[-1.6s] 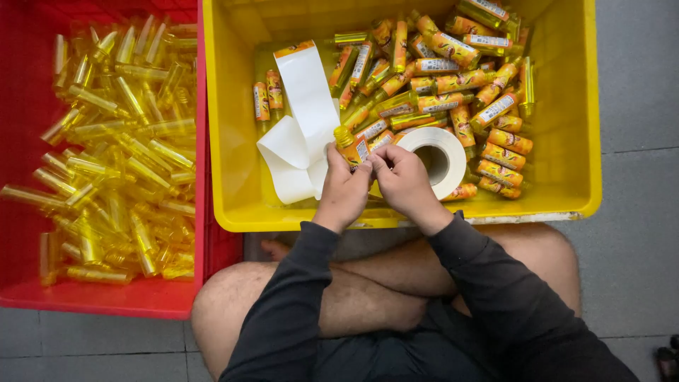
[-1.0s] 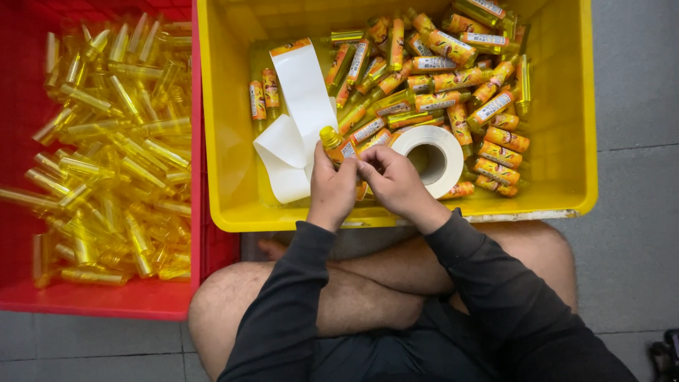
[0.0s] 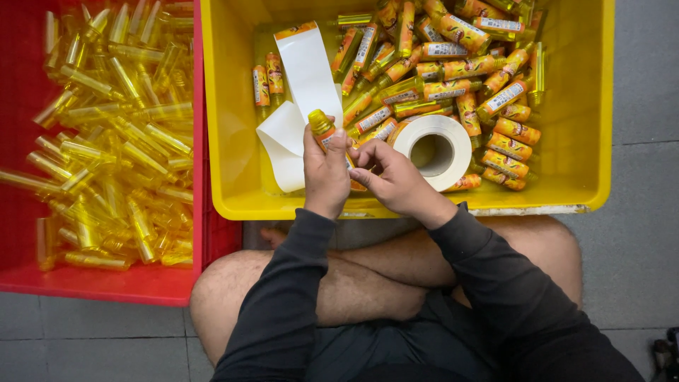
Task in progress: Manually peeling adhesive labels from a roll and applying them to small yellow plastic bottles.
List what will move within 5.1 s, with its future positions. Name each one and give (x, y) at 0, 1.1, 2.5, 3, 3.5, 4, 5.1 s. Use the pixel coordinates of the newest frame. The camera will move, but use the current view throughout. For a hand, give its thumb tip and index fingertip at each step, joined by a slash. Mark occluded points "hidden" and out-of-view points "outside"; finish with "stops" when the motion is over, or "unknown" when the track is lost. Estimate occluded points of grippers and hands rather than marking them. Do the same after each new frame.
small yellow bottle: (330, 138) (368, 151) (477, 141) stops
orange adhesive label: hidden hidden (323, 93) (334, 139) (308, 110) (309, 131) (335, 152)
white label backing strip: (306, 102) (306, 102) (325, 138) (332, 171) (316, 160) (315, 171) (306, 142)
left hand: (334, 132)/(333, 119) (348, 155)/(376, 146) (345, 187)/(350, 169) (328, 192)/(337, 161) (310, 147)/(292, 116) (306, 169)/(288, 132) (333, 169)/(315, 130)
right hand: (354, 174)/(362, 167) (381, 149)/(370, 165) (392, 122)/(356, 117) (369, 147)/(370, 134) (344, 164)/(349, 157) (354, 159)/(359, 160) (335, 188)/(349, 159)

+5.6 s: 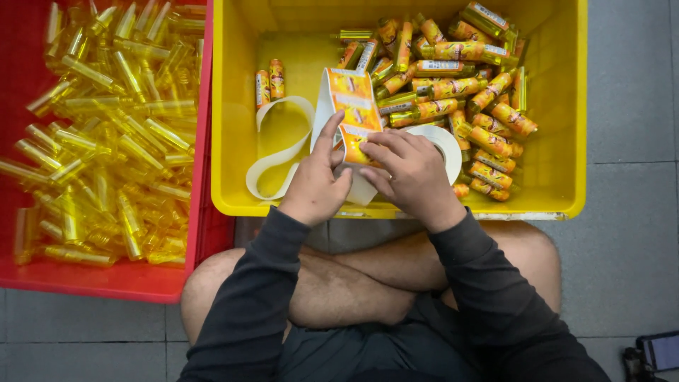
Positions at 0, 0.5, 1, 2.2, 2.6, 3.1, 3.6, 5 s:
orange adhesive label: (361, 143) (344, 135) (355, 132) (381, 124) (380, 167) (419, 177) (414, 127) (79, 215)
white label backing strip: (334, 127) (324, 132) (328, 126) (346, 130) (342, 157) (349, 169) (347, 158) (333, 137)
left hand: (346, 175)/(335, 113) (350, 175)/(350, 115) (354, 183)/(353, 119) (340, 188)/(351, 125) (327, 163)/(320, 155) (367, 203)/(373, 170) (363, 187)/(360, 170) (111, 225)/(90, 221)
right hand: (359, 167)/(362, 145) (363, 168)/(359, 153) (367, 171)/(365, 155) (431, 119)/(422, 126) (406, 144)/(398, 157) (441, 157)/(434, 164) (444, 116)/(438, 119) (85, 209)/(101, 208)

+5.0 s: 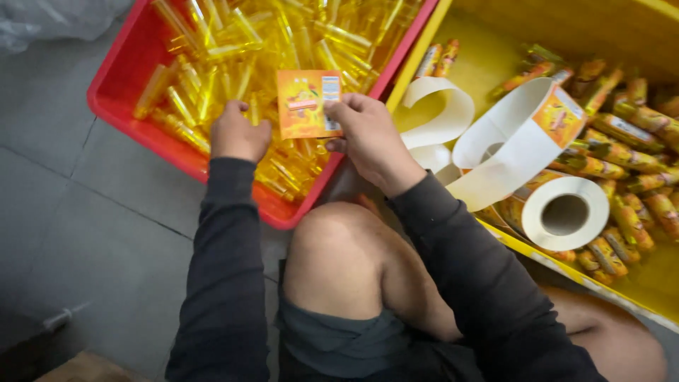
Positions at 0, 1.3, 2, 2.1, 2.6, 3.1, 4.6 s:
small yellow bottle: hidden (629, 176) (611, 174) (613, 173) (605, 172) (589, 181) (608, 173)
orange adhesive label: (310, 104) outside (640, 200) (639, 201) (642, 202) (630, 203) (624, 200)
left hand: (263, 124)/(246, 110) (623, 205)/(633, 173) (609, 176)/(618, 157) (615, 179)/(619, 159) (600, 179)/(602, 147) (591, 185)/(594, 155) (610, 172)/(614, 148)
right hand: (324, 102)/(326, 108) outside (651, 210)/(657, 199) (645, 210)/(656, 199) (649, 211)/(659, 198) (639, 212)/(646, 198) (631, 208)/(640, 197)

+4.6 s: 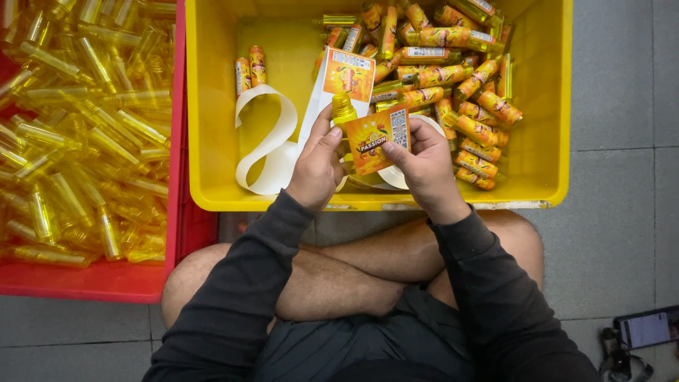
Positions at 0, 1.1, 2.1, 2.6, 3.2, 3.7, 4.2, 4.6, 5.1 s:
orange adhesive label: (378, 139) (374, 141) (372, 144) (371, 145) (370, 147) (376, 141) (374, 140) (372, 138) (366, 131)
left hand: (337, 128)/(344, 98) (335, 131)/(344, 101) (337, 135)/(347, 102) (362, 159)/(358, 109) (334, 128)/(362, 130) (370, 161)/(363, 120) (367, 161)/(363, 120) (368, 164)/(361, 120) (370, 170)/(352, 105)
right hand: (383, 145)/(391, 129) (380, 147)/(386, 129) (378, 149)/(382, 132) (375, 150)/(380, 135) (374, 151)/(376, 136) (382, 145)/(384, 132) stops

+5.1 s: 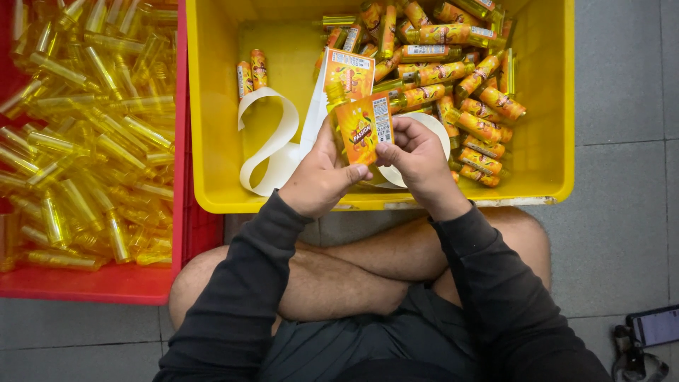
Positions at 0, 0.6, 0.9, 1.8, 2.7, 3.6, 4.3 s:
small yellow bottle: (343, 120) (334, 127) (336, 129) (323, 134) (324, 128) (321, 134) (331, 136)
orange adhesive label: (364, 129) (353, 135) (353, 134) (337, 142) (331, 141) (325, 142) (333, 144)
left hand: (368, 169)/(350, 104) (338, 127)/(340, 106) (352, 142)/(344, 112) (336, 128)/(333, 120) (331, 127)/(334, 120) (342, 145)/(338, 133) (351, 130)/(351, 143)
right hand: (377, 147)/(382, 127) (372, 150)/(377, 132) (372, 152)/(377, 132) (368, 158)/(372, 135) (377, 146)/(378, 131) (379, 144)/(378, 131) (359, 178)/(354, 151)

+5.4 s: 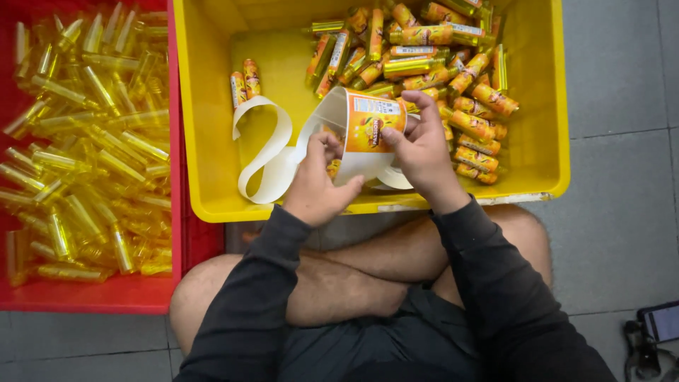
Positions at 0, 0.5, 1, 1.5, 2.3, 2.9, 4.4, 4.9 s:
small yellow bottle: hidden hidden hidden hidden hidden (189, 155) (340, 128) (344, 131)
orange adhesive label: (376, 124) (357, 130) (394, 121) (241, 168) (42, 253) (297, 186) (366, 144) (362, 144)
white label backing strip: (339, 133) (322, 124) (346, 145) (326, 123) stops
left hand: (359, 181)/(337, 145) (355, 164)/(345, 128) (326, 172)/(339, 131) (287, 191)/(228, 136) (78, 184)/(45, 184) (212, 183)/(185, 158) (329, 138)/(348, 114) (333, 142)/(348, 121)
right hand: (385, 130)/(405, 91) (352, 156)/(353, 144) (423, 108)/(418, 111) (278, 210)/(278, 169) (86, 225)/(83, 232) (328, 183)/(331, 168) (375, 148)/(378, 140) (374, 150)/(376, 141)

